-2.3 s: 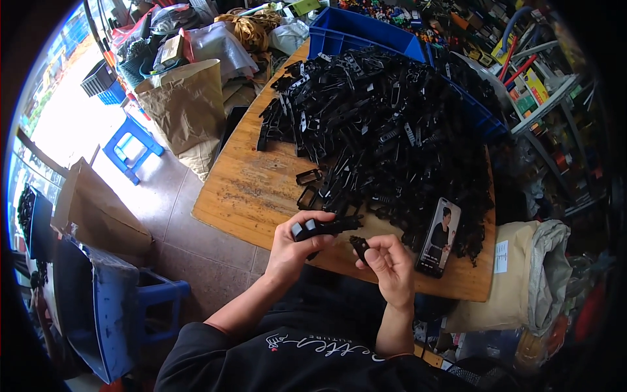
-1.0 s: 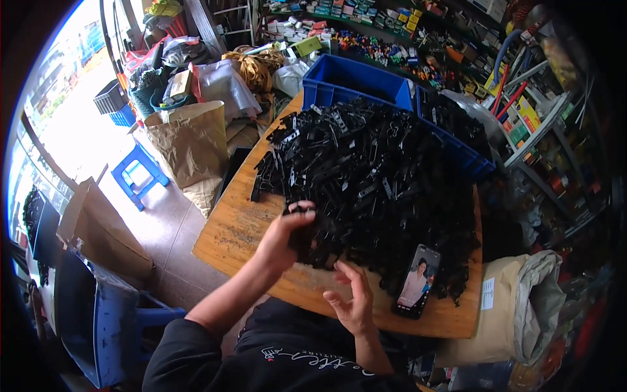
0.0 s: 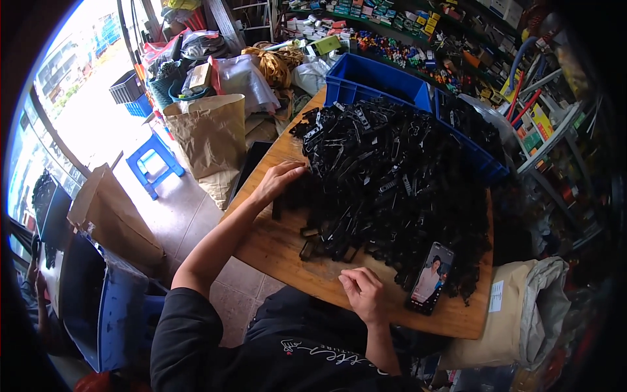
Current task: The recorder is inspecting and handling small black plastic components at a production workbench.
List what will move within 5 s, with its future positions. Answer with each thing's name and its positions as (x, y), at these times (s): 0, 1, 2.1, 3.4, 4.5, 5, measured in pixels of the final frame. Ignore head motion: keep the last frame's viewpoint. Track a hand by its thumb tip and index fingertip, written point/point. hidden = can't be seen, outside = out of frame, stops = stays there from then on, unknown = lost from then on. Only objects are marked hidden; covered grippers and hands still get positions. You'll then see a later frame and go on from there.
black plastic clip assembly: hidden hidden (291, 260) (347, 268) (338, 269) (338, 271)
black rectangular plastic frame: hidden hidden hidden (311, 251) (344, 280) (345, 282)
left hand: (300, 168)/(304, 166) (296, 114)/(300, 118) (278, 260)/(284, 246) (337, 276)/(344, 257) (329, 286)/(337, 259) (327, 286)/(337, 261)
right hand: (343, 277)/(346, 274) (339, 277)/(342, 272) (456, 301)/(460, 299) (367, 278)/(371, 273) (353, 291)/(354, 290) (355, 291)/(354, 293)

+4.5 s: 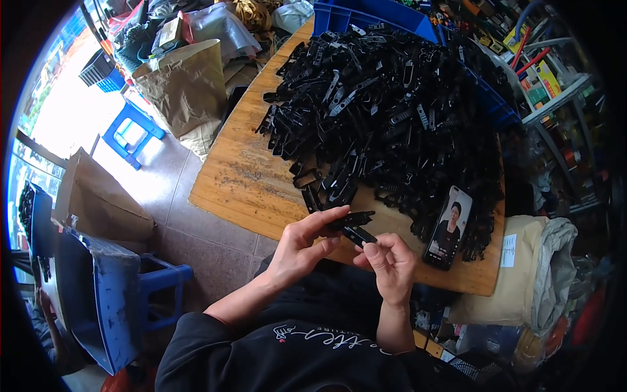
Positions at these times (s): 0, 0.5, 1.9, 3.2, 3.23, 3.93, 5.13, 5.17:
black plastic clip assembly: (348, 220) (347, 222) (291, 205) (362, 237) (363, 237) (357, 228) (249, 201) (239, 198)
left hand: (338, 242)/(346, 208) (335, 242)/(346, 210) (296, 206)/(303, 201) (356, 249)/(369, 229) (356, 251)/(368, 230) (356, 241)/(361, 221) (261, 212)/(256, 192) (247, 205)/(240, 185)
right hand: (368, 247)/(368, 246) (370, 247)/(368, 249) (360, 201)/(360, 182) (475, 255)/(479, 250) (473, 255)/(477, 251) (463, 259)/(468, 258) (348, 224)/(352, 213) (344, 223)/(349, 212)

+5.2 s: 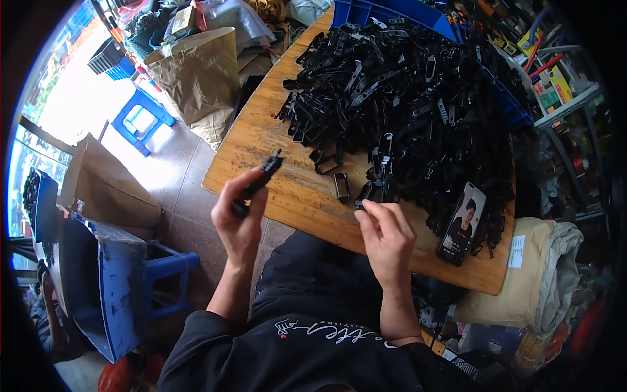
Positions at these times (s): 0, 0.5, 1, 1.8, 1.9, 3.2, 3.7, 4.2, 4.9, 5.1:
black plastic clip assembly: (257, 183) (330, 212) (347, 237) (284, 198) (280, 196) (368, 244) (369, 224) (350, 209) (336, 219) (278, 189)
black rectangular plastic frame: (342, 187) (390, 226) (378, 243) hidden hidden hidden hidden hidden hidden hidden
small black plastic insert: hidden hidden hidden hidden hidden (474, 250) (478, 248) (397, 226) hidden hidden
left hand: (265, 191)/(259, 171) (327, 227)/(336, 201) (355, 248)/(365, 225) (279, 187)/(286, 182) (279, 189)/(285, 180) (361, 251)/(369, 235) (361, 234)/(365, 215) (345, 219)/(346, 201) (341, 224)/(338, 209) (284, 191)/(282, 175)
right hand: (362, 213)/(368, 202) (381, 241)/(401, 203) (370, 250)/(381, 232) (337, 145)/(322, 124) (331, 141)/(314, 122) (478, 256)/(480, 249) (475, 256)/(477, 252) (414, 230)/(405, 228) (371, 214)/(378, 200) (337, 178)/(333, 167)

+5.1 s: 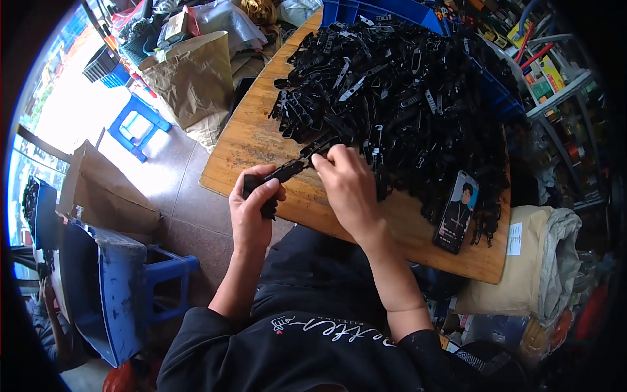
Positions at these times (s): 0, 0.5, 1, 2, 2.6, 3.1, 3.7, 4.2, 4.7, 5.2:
black plastic clip assembly: (271, 182) (332, 203) (314, 204) (369, 245) (376, 230) (369, 220) (354, 207) (344, 207) stops
black rectangular plastic frame: (319, 154) (364, 206) (345, 210) hidden hidden hidden hidden hidden hidden hidden
small black plastic insert: hidden hidden hidden hidden (472, 243) (471, 252) (448, 230) hidden hidden hidden
left hand: (277, 184)/(274, 170) (338, 219)/(341, 193) (321, 207)/(311, 186) (371, 259)/(370, 236) (382, 239)/(376, 219) (370, 224)/(367, 207) (355, 204)/(350, 191) (352, 207)/(344, 195) (352, 216)/(345, 204) (339, 202)/(341, 194)
right hand: (329, 171)/(324, 160) (373, 218)/(378, 212) (348, 213)/(345, 203) (379, 261)/(393, 249) (472, 242)/(480, 246) (476, 254)/(479, 249) (449, 234)/(454, 232) (378, 192)/(389, 197) (358, 204)/(374, 189) (365, 225)/(379, 201)

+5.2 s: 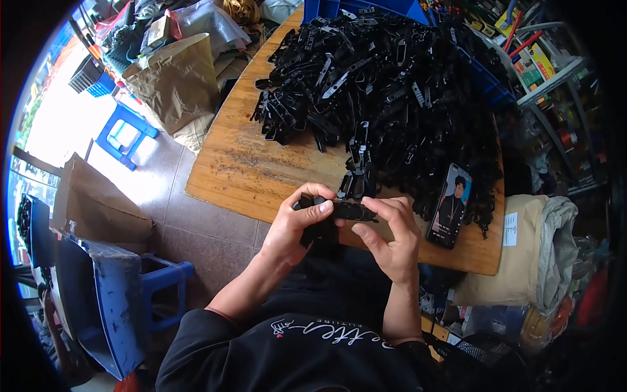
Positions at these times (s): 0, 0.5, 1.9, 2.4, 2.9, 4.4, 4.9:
black plastic clip assembly: (330, 212) (336, 218) (336, 202) (348, 215) (343, 223) hidden hidden
black rectangular plastic frame: hidden hidden (383, 216) (383, 222) (369, 228) hidden hidden
left hand: (328, 204)/(329, 195) (334, 210)/(334, 202) (339, 203)/(334, 189) (357, 217)/(350, 204) (357, 231)/(346, 208) (269, 145)/(275, 129) (233, 147)/(242, 137)
right hand: (356, 227)/(369, 202) (387, 206)/(402, 191) (393, 217)/(399, 203) (390, 235)/(404, 223) (378, 233)/(382, 218) (319, 223)/(319, 204) (456, 229)/(461, 222)

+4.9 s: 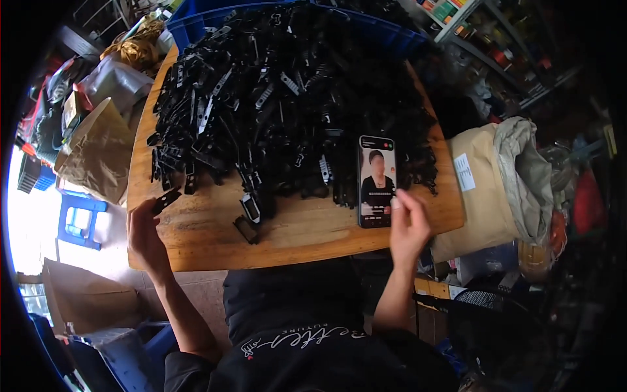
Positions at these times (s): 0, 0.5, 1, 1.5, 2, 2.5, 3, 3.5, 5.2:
black plastic clip assembly: (165, 201) (272, 247) (270, 225) (270, 232) (259, 255) (232, 228) (269, 226) (273, 245) (253, 243)
small black plastic insert: hidden (420, 178) (341, 205) (286, 229) hidden hidden hidden hidden hidden
black rectangular plastic frame: (246, 229) (246, 229) (246, 229) (246, 229) (246, 229) (268, 253) (305, 242) (281, 252) hidden
left hand: (149, 213)/(153, 201) (258, 254)/(255, 240) (254, 241)/(248, 226) (259, 245)/(254, 224) (249, 264)/(245, 245) (224, 245)/(218, 221) (259, 242)/(258, 217) (270, 256)/(272, 230) (256, 243)/(256, 229)
right hand: (396, 204)/(400, 195) (420, 185)/(425, 183) (351, 223)/(355, 215) (293, 226)/(298, 218) (273, 250)/(280, 229) (282, 269)/(290, 262) (309, 256)/(318, 219) (285, 256)/(286, 236) (436, 189)/(440, 181)

